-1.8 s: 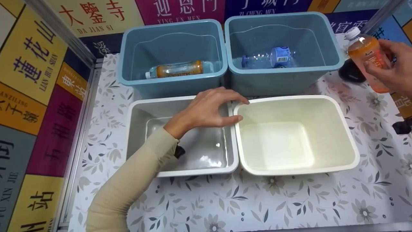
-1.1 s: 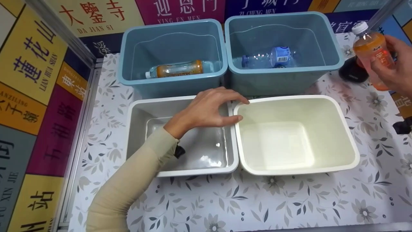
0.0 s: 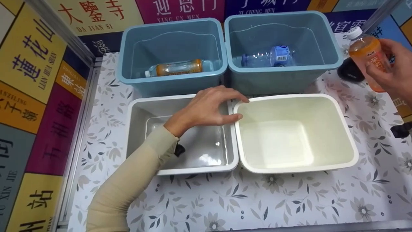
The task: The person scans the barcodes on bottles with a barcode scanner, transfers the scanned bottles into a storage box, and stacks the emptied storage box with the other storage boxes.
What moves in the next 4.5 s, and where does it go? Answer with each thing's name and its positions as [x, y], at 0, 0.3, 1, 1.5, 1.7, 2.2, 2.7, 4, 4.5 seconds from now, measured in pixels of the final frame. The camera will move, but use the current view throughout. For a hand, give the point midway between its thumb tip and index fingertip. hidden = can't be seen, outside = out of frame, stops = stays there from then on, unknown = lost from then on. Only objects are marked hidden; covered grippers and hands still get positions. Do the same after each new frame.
orange-label plastic bottle with white cap: [372, 60] [372, 60] [376, 56] [377, 54] [378, 53] [372, 46] [360, 42] [307, 34] [289, 35]
right hand: [373, 49] [374, 49] [376, 44] [379, 41] [381, 39] [380, 37] [366, 34] [312, 32] [293, 35]

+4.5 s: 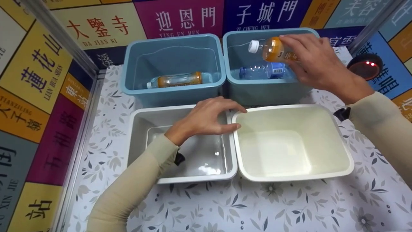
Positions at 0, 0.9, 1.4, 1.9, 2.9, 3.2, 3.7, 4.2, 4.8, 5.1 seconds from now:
orange-label plastic bottle with white cap: [283, 50] [248, 54] [231, 57] [217, 57] [196, 58] [191, 59] [182, 60] [172, 64] [170, 72] [176, 78]
right hand: [287, 50] [253, 54] [235, 57] [221, 57] [201, 57] [197, 58] [187, 57] [177, 63] [176, 69] [176, 68]

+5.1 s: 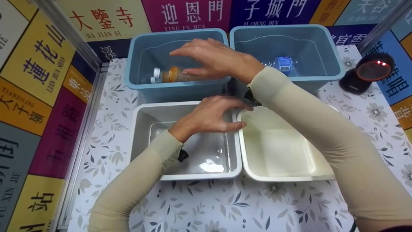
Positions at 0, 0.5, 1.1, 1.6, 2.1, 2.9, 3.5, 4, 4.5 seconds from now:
right hand: [182, 63] [188, 62] [190, 62] [196, 63] [203, 66] [233, 74] [253, 83] [271, 90] [283, 99]

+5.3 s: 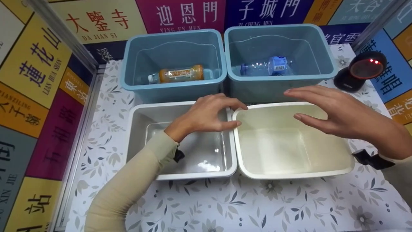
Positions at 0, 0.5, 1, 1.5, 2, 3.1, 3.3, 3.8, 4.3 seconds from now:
cream plastic storage box: [291, 141] [291, 141] [291, 141] [291, 141] [291, 141] [299, 135] [299, 135] [307, 128] [311, 119]
left hand: [247, 114] [247, 114] [245, 125] [250, 124] [254, 119] [256, 111] [254, 110] [259, 99] [261, 85]
right hand: [295, 106] [306, 108] [317, 111] [323, 109] [330, 108] [343, 115] [344, 115] [353, 106] [363, 94]

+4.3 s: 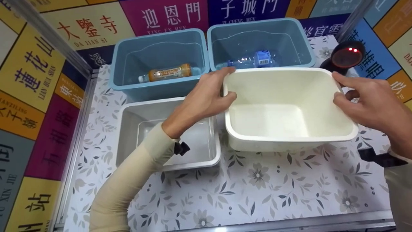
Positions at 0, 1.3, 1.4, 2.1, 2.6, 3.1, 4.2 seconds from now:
cream plastic storage box: [288, 107] [254, 93] [249, 94] [208, 99] [185, 102] [171, 105] [158, 108]
left hand: [237, 77] [198, 60] [192, 62] [153, 71] [130, 75] [115, 77] [102, 78]
right hand: [335, 80] [309, 59] [303, 58] [260, 58] [238, 60] [225, 64] [210, 67]

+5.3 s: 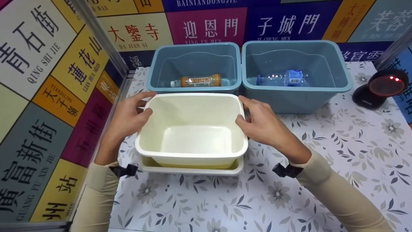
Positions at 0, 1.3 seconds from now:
left hand: [157, 98] [157, 108]

